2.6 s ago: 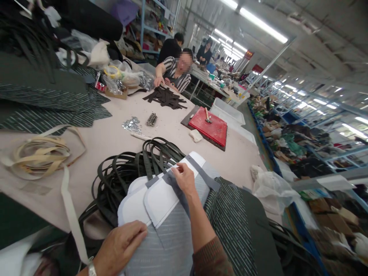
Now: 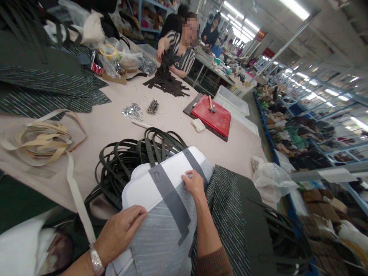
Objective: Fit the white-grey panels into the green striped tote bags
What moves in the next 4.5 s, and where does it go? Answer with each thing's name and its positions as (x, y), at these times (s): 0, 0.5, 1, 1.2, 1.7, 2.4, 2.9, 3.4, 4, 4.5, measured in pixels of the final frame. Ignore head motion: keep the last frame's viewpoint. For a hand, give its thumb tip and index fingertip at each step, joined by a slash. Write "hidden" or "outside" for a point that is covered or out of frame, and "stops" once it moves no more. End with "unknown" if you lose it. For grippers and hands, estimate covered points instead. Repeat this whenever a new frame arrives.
green striped bag panel with white-grey back: (164, 211) (162, 203) (173, 218) (171, 212) (171, 206) (238, 247) stops
long beige tape strip: (78, 195) (74, 199) (80, 206) (81, 204) (74, 217) (101, 248) (92, 208) (83, 181) (93, 191) (89, 193)
left hand: (145, 215)/(145, 221) (146, 220)/(147, 225) (155, 242)/(153, 247) (161, 248)/(158, 254) (152, 265)/(150, 268) outside outside/(148, 269) (157, 227)/(153, 234) (157, 217)/(152, 224) (155, 218)/(153, 224)
right hand: (184, 176)/(186, 175) (147, 166)/(153, 157) (188, 167)/(185, 159) (170, 175)/(171, 166) (165, 178)/(164, 170) outside/(301, 275) (165, 272)/(156, 273) (163, 231)/(157, 233) (193, 184)/(190, 185) (193, 184)/(198, 184)

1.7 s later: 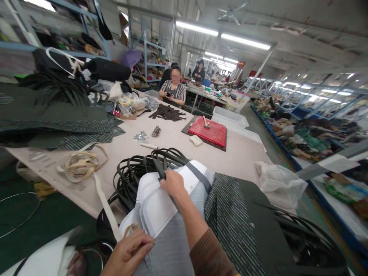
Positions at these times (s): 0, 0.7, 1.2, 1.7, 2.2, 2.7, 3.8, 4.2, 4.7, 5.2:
green striped bag panel with white-grey back: (175, 211) (247, 251) (247, 251) (247, 251) (247, 251) (247, 251) hidden hidden hidden hidden
green striped bag panel with white-grey back: hidden (171, 215) (171, 215) (171, 215) (171, 215) (171, 215) (240, 243) (239, 235) stops
long beige tape strip: (103, 199) (119, 209) (114, 192) (109, 178) (113, 190) (111, 192) (110, 200) (117, 193) (111, 188) (110, 195)
left hand: (154, 241)/(154, 250) (175, 246)/(162, 255) (162, 245)/(151, 242) (157, 210)/(155, 218) (160, 213)/(157, 221) (159, 214)/(157, 221) (158, 226)/(148, 241) (167, 238)/(155, 236) (161, 226)/(158, 230) (159, 211)/(155, 219)
right hand: (165, 180)/(165, 175) outside (163, 239)/(155, 238) (163, 215)/(158, 217) (193, 187)/(191, 190) (193, 189)/(199, 189) (274, 211)/(278, 210) (232, 247)/(233, 237) (166, 225)/(161, 228) (190, 186)/(189, 189)

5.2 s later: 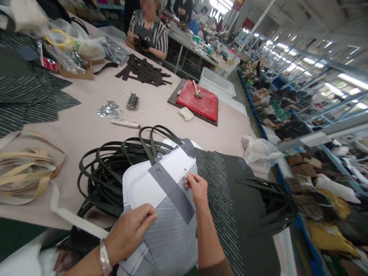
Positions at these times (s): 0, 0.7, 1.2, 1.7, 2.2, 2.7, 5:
green striped bag panel with white-grey back: (164, 203) (164, 203) (160, 192) (235, 218) (235, 222) (235, 222) hidden
green striped bag panel with white-grey back: hidden hidden hidden (167, 209) (167, 209) (167, 209) (251, 235)
long beige tape strip: (72, 219) (65, 223) (59, 223) (69, 225) (83, 227) (66, 207) (73, 240)
left hand: (155, 216)/(152, 225) (151, 215)/(149, 222) (152, 223)/(152, 229) unknown
right hand: (187, 175)/(185, 177) (188, 169)/(192, 170) (147, 161)/(150, 152) (261, 181)/(257, 176) (240, 234)/(237, 222) (160, 237)/(156, 243) (303, 229)/(302, 229)

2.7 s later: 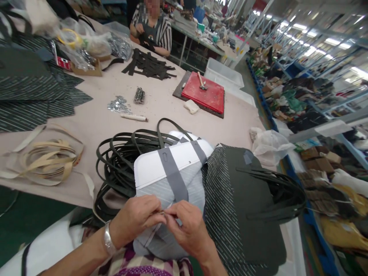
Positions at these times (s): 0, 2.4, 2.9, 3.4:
green striped bag panel with white-grey back: (173, 184) (256, 221) (239, 212) (239, 212)
long beige tape strip: (89, 184) (97, 209) (97, 206) (85, 201)
left hand: (167, 217)/(156, 217) (169, 234)/(157, 244) (172, 253)/(156, 245) (154, 212)/(152, 221)
right hand: (169, 214)/(165, 218) (311, 215)/(310, 217) (172, 244)/(166, 239) (163, 210)/(158, 213)

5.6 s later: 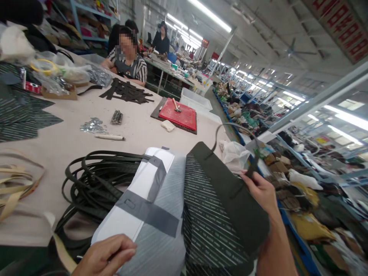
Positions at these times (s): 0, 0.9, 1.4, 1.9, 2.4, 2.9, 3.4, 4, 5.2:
green striped bag panel with white-grey back: (219, 211) (213, 205) (213, 205) (213, 205) (213, 205) (213, 205) hidden hidden hidden
green striped bag panel with white-grey back: (149, 215) (149, 215) (149, 215) (149, 215) (149, 215) (150, 208) (209, 205) (209, 200) (209, 200)
long beige tape strip: hidden (65, 219) (73, 220) (62, 218) (65, 216) (54, 219) (48, 232) (58, 213) (49, 218)
right hand: (244, 177)/(242, 173) (144, 232)/(138, 234) (140, 200)/(137, 204) (166, 181)/(166, 181) (167, 178)/(168, 177) (113, 197)/(111, 179) (221, 172)/(231, 159) (217, 197)/(217, 195) (163, 179)/(169, 174)

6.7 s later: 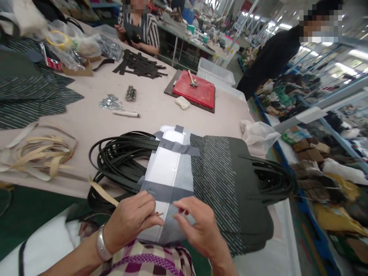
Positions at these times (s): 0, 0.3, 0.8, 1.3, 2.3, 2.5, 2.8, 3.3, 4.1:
green striped bag panel with white-grey back: (170, 184) (170, 184) (170, 184) (170, 184) (177, 190) (222, 192) (229, 195) stops
long beige tape strip: (102, 192) (94, 192) (85, 195) (81, 201) (85, 201) (87, 201) (89, 201) (97, 195) (89, 195)
left hand: (165, 221)/(150, 220) (155, 210)/(148, 212) (148, 195)/(146, 203) (144, 196)/(143, 203) unknown
right hand: (179, 213)/(175, 207) (159, 209)/(154, 212) (175, 171)/(173, 173) (174, 169)/(177, 167) (169, 169)/(166, 168) (250, 169)/(246, 165) (272, 199)/(274, 196) (161, 213)/(156, 216) (178, 174)/(177, 175)

